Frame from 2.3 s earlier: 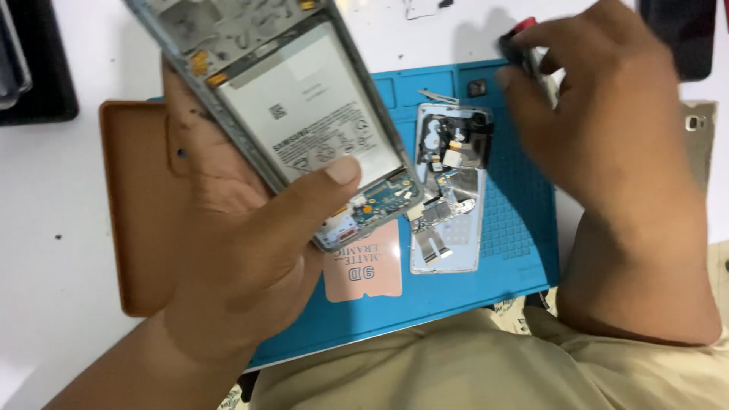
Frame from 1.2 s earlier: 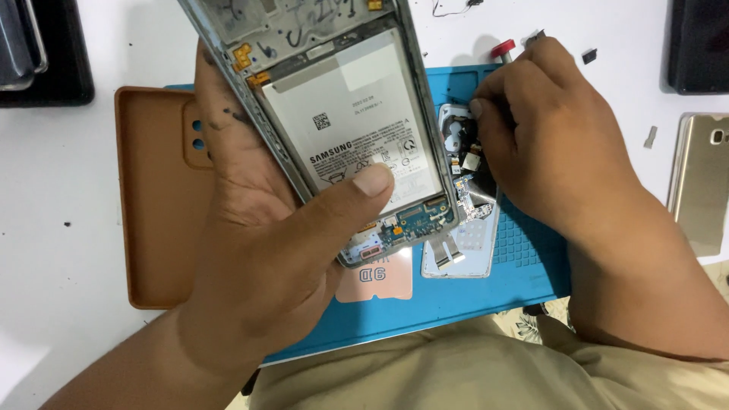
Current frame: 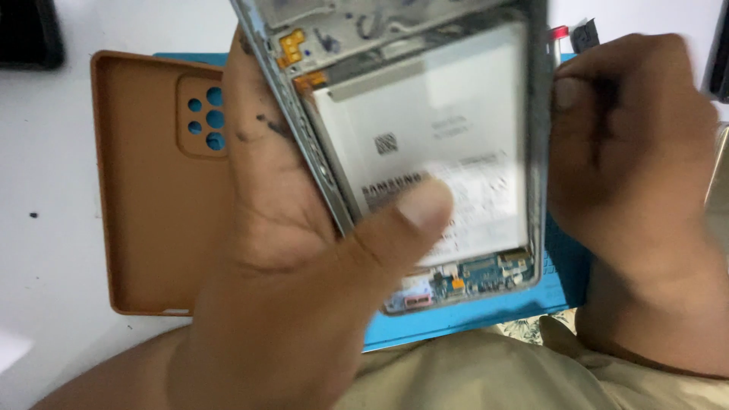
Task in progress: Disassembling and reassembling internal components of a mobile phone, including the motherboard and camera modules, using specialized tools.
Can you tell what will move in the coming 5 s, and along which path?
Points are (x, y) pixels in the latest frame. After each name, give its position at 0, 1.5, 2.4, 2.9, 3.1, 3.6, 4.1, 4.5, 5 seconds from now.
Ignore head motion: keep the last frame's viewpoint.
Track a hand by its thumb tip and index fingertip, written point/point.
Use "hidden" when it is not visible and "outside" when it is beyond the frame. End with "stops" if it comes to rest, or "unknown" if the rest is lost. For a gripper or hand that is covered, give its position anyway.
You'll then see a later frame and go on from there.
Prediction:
opened Samsung phone frame with battery: (416, 131) (462, 194) (402, 192) (560, 342) (547, 343) (546, 344) (548, 344) (550, 352) (551, 363)
small blue-green charging circuit board: (478, 277) (609, 206) (364, 45) hidden hidden hidden hidden hidden hidden
thin metal pin tool: hidden hidden outside outside (699, 376) outside outside outside outside
left hand: (392, 279)/(314, 109) (546, 182)/(614, 182) (426, 160)/(363, 82) (493, 307)/(506, 297) (455, 292)/(484, 302) (449, 290)/(501, 321) (461, 294)/(509, 319) (461, 293)/(510, 324) (470, 296)/(513, 320)
right hand: (579, 86)/(580, 74) (605, 228)/(591, 192) outside outside (680, 392)/outside outside outside outside outside

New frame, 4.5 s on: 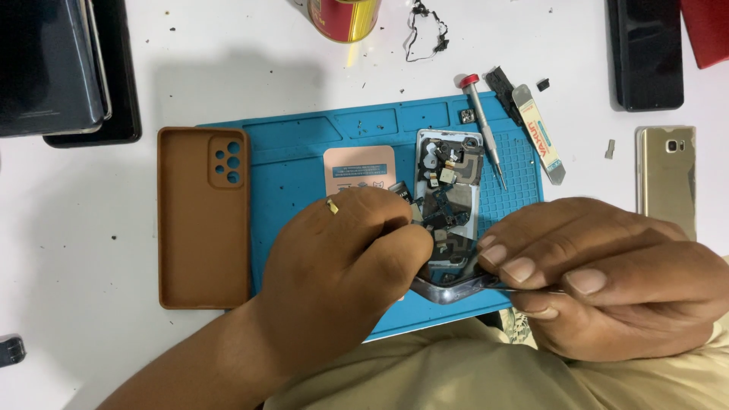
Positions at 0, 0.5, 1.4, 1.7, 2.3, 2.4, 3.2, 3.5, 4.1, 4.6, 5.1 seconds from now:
opened Samsung phone frame with battery: (450, 268) (453, 277) (423, 260) (375, 235) (427, 293) (434, 292) (469, 302) (457, 288) (454, 284) (445, 278) (439, 276)
flat metal pry tool with printed label: (538, 133) (538, 133) (538, 133) (538, 133) (538, 133) (538, 133) (630, 76) (553, 199) (573, 200) (568, 191) (569, 205)
small blue-green charging circuit board: hidden hidden hidden (349, 183) (421, 244) (427, 255) (433, 283) (435, 292) (437, 288) (435, 279) (431, 272)
thin metal pin tool: (526, 290) (510, 309) (620, 179) (661, 130) hidden hidden hidden hidden hidden hidden hidden
left hand: (392, 239)/(417, 247) (399, 241)/(420, 246) (392, 247)/(379, 252) (402, 223)/(364, 175) (455, 264)/(464, 235) (464, 266)/(486, 239) (482, 316)/(529, 285) (477, 295)/(507, 269) (472, 288)/(497, 275) (469, 278)/(481, 253) (466, 278)/(477, 255)
right hand: (526, 306)/(583, 285) (530, 353)/(559, 326) (649, 218)/(678, 166) (640, 196)/(683, 156) (490, 138)/(482, 127) (497, 136)/(488, 131) (623, 60)/(594, 100) (541, 211)/(564, 158) (559, 210)/(553, 188) (479, 251)/(519, 193) (477, 256)/(527, 201)

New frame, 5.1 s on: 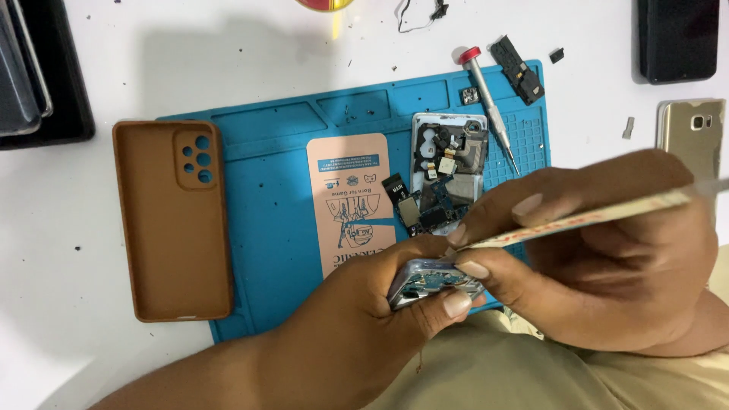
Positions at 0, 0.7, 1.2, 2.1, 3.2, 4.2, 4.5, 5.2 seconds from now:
opened Samsung phone frame with battery: (435, 287) (423, 303) (395, 328) (397, 326) (387, 302) (379, 277) (378, 282) (367, 287)
flat metal pry tool with printed label: (592, 218) (584, 220) (520, 209) (496, 192) (464, 155) hidden hidden (595, 163)
small blue-green charging circuit board: (426, 282) (420, 257) (417, 266) (420, 263) (404, 236) (382, 202) (380, 209) (367, 212)
small SIM card tray: hidden hidden (425, 243) (432, 236) hidden (458, 143) stops
left hand: (465, 293)/(478, 260) (455, 267)/(470, 232) (445, 284)/(456, 290) (445, 284)/(446, 296) (431, 257)/(443, 235) (423, 218)/(420, 183) (419, 231)/(413, 179) (404, 233)/(427, 218)
right hand: (478, 270)/(540, 210) (489, 227)/(518, 172) (437, 241)/(498, 238) (443, 227)/(477, 223) (483, 155)/(485, 129) unknown

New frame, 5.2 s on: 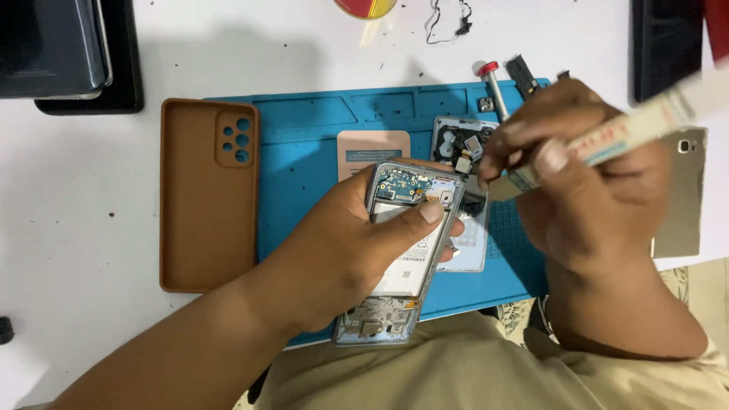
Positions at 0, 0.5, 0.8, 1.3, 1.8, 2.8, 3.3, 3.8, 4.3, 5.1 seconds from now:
opened Samsung phone frame with battery: (399, 253) (400, 235) (402, 235) (401, 234) (402, 237) (409, 226) (411, 247) (421, 257) (422, 259) (415, 257)
flat metal pry tool with printed label: (615, 134) (572, 133) (537, 157) (505, 153) (496, 153) (499, 152) (514, 227) (507, 218) (477, 264) (497, 243)
small blue-green charging circuit board: (403, 184) (389, 168) (393, 168) (391, 166) (391, 161) (393, 156) (412, 179) (420, 186) (420, 185) (432, 190)
left hand: (441, 201)/(455, 195) (433, 179)/(440, 159) (435, 183)/(445, 159) (433, 180)/(438, 152) (414, 181)/(407, 143) (405, 168)/(404, 137) (422, 189)/(423, 179) (430, 216)/(434, 181) (417, 230)/(436, 177) (425, 221)/(437, 187)
right hand: (551, 148)/(520, 132) (533, 136)/(516, 117) (486, 159)/(492, 147) (480, 163)/(484, 138) (478, 152)/(478, 135) (485, 156)/(483, 135) (439, 217)/(445, 164) (433, 207)/(435, 175) (444, 198)/(441, 183) (467, 193)/(454, 174)

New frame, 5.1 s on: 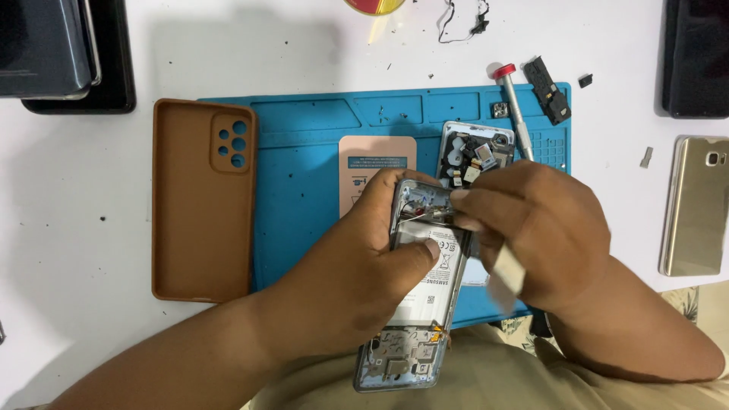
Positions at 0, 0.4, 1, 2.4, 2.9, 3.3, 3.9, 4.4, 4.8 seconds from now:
opened Samsung phone frame with battery: (418, 282) (419, 283) (419, 284) (428, 301) (423, 288) (420, 289) (415, 286) (418, 300) (421, 300)
flat metal pry tool with printed label: (507, 273) (551, 217) (548, 234) (577, 206) (585, 278) (549, 243) (516, 236) (476, 254) (491, 252)
small blue-green charging circuit board: (439, 212) (454, 201) (452, 214) (470, 218) (459, 205) (456, 196) (447, 206) (450, 208) (453, 210)
left hand: (430, 245)/(444, 206) (438, 235)/(450, 192) (431, 225)/(461, 170) (436, 218)/(471, 186) (423, 212)/(461, 167) (427, 212)/(461, 180) (433, 224)/(459, 175) (435, 238)/(458, 186) (438, 229)/(459, 173)
right hand: (477, 217)/(463, 196) (483, 184)/(473, 172) (484, 194)/(470, 188) (475, 250)/(473, 206) (489, 209)/(480, 204) (462, 213)/(473, 182) (451, 214)/(455, 207) (454, 233)/(461, 209) (463, 240)/(473, 224)

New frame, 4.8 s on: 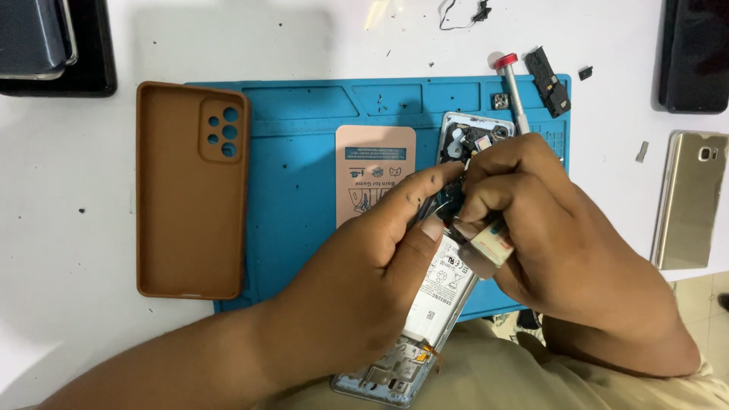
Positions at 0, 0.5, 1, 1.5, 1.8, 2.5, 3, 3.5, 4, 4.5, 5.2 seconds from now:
opened Samsung phone frame with battery: (419, 294) (426, 293) (420, 294) (370, 213) (364, 182) (439, 145) (440, 252) (341, 119) (409, 193) (421, 199) (420, 198)
red-capped precision screwdriver: (515, 97) (515, 97) (515, 97) (515, 97) (515, 97) (515, 97) (515, 97) (515, 97) (515, 97) (523, 76) (668, 31)
flat metal pry tool with printed label: (490, 245) (551, 189) (552, 308) (547, 143) (528, 150) (678, 113) (632, 95) (560, 101) hidden hidden (557, 121)
small blue-green charging circuit board: (451, 202) (464, 193) (495, 182) (475, 152) (454, 161) hidden hidden (485, 167) hidden hidden hidden
left hand: (438, 221)/(458, 164) (439, 219)/(466, 161) (442, 226)/(461, 159) (324, 132)/(327, 61) (304, 117)/(291, 36) (294, 105)/(299, 97) (442, 256)/(441, 192) (342, 139)/(337, 74) (418, 213)/(415, 140) (423, 214)/(430, 152) (421, 202)/(428, 156)
right hand: (461, 232)/(472, 216) (479, 185)/(483, 155) (498, 215)/(508, 209) (492, 161)/(505, 157) (482, 163)/(483, 155) (567, 110)/(585, 104) (580, 112)/(558, 113) (578, 129)/(590, 106) (527, 97)/(536, 104) (526, 100)/(539, 106) (640, 61)/(628, 49)

